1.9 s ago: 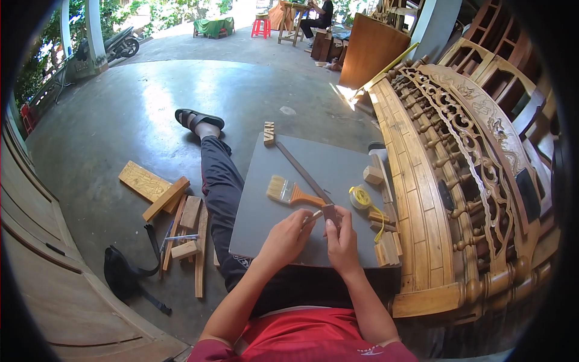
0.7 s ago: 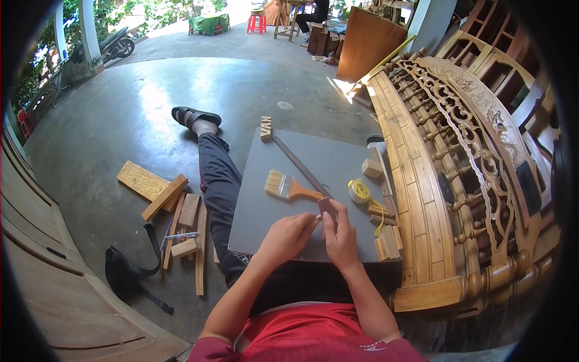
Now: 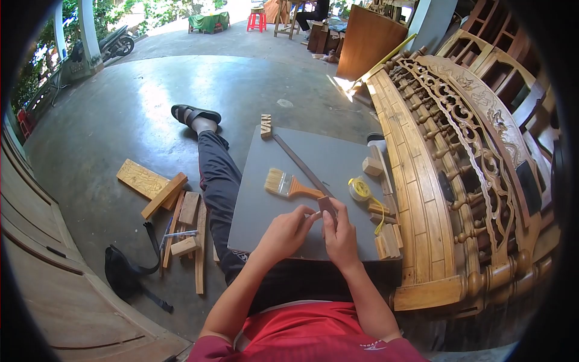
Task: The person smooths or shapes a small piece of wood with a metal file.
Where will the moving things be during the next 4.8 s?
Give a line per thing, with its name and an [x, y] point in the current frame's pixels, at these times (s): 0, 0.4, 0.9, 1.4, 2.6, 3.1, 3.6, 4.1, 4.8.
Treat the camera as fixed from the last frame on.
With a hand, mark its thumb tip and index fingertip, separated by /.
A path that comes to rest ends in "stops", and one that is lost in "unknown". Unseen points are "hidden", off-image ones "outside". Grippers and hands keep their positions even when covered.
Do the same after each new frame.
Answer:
small thin light wood piece: [314, 214] [299, 196] [306, 200] [305, 201] [308, 205] [316, 213] [312, 208] [314, 210] [317, 213]
left hand: [310, 215]/[308, 209] [296, 201]/[297, 200] [302, 205]/[302, 205] [304, 208]/[302, 207] [308, 212]/[305, 207] [312, 219]/[309, 213] stops

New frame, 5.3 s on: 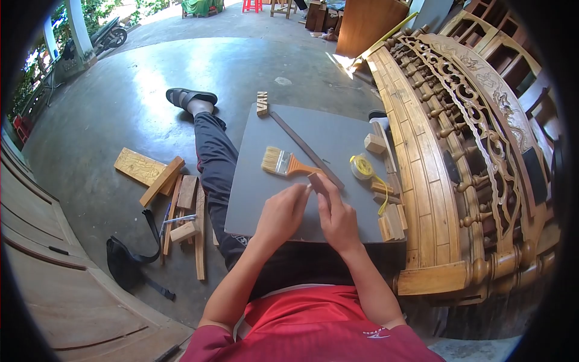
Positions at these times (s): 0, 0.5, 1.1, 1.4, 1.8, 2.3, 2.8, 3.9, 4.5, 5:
left hand: [310, 196]/[308, 191] [311, 197]/[308, 191] [310, 199]/[308, 196] [310, 198]/[307, 194] [313, 201]/[310, 195] [309, 193]/[305, 188] [315, 197]/[302, 202] [313, 201]/[311, 196] stops

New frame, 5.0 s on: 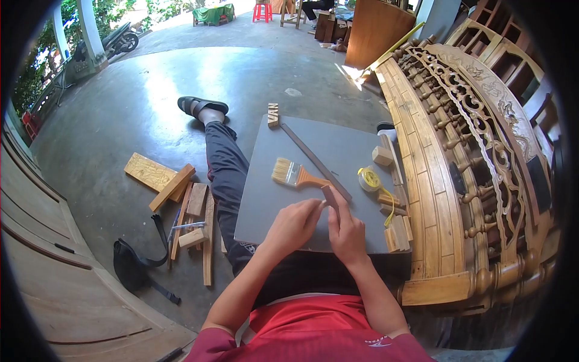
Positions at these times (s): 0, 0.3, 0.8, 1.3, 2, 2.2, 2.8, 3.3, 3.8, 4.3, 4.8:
small thin light wood piece: [323, 202] [329, 211] [326, 205] [320, 201] [328, 207] [326, 205] [327, 211] [327, 207] [325, 206] [324, 201] [306, 191]
dark brown sanding block: [330, 197] [335, 197] [332, 198] [328, 198] [333, 196] [331, 196] [333, 195] [332, 195] [329, 196] [341, 192] [346, 160]
left hand: [321, 212]/[321, 205] [323, 216]/[323, 209] [322, 215]/[322, 207] [319, 211]/[320, 203] [322, 212]/[323, 206] [321, 211]/[321, 204] [321, 215]/[322, 209] [320, 214]/[320, 208] [320, 213]/[320, 206] [320, 208]/[320, 202] [306, 193]/[304, 201]
right hand: [332, 209]/[335, 186] [334, 208]/[338, 186] [333, 208]/[336, 186] [331, 210]/[333, 187] [332, 208]/[335, 185] [332, 209]/[334, 186] [333, 207]/[335, 185] [332, 208]/[334, 186] [332, 208]/[333, 186] [339, 202]/[343, 182] [346, 169]/[348, 152]

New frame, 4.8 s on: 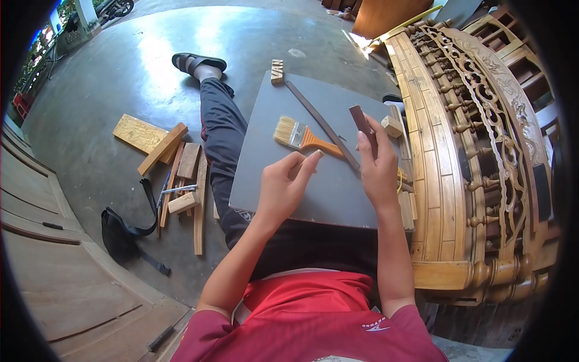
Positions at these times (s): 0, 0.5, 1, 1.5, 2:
dark brown sanding block: [362, 125] [348, 156] [357, 133] [344, 124] [344, 124]
paintbrush with orange handle: [301, 137] [301, 137] [301, 137] [301, 137] [310, 125]
left hand: [315, 157]/[311, 167] [323, 171]/[313, 165] [319, 165]/[309, 155] stops
right hand: [362, 135]/[364, 117] [352, 170]/[351, 144] [358, 141]/[359, 124] [333, 155]/[339, 134] [338, 152]/[337, 134]

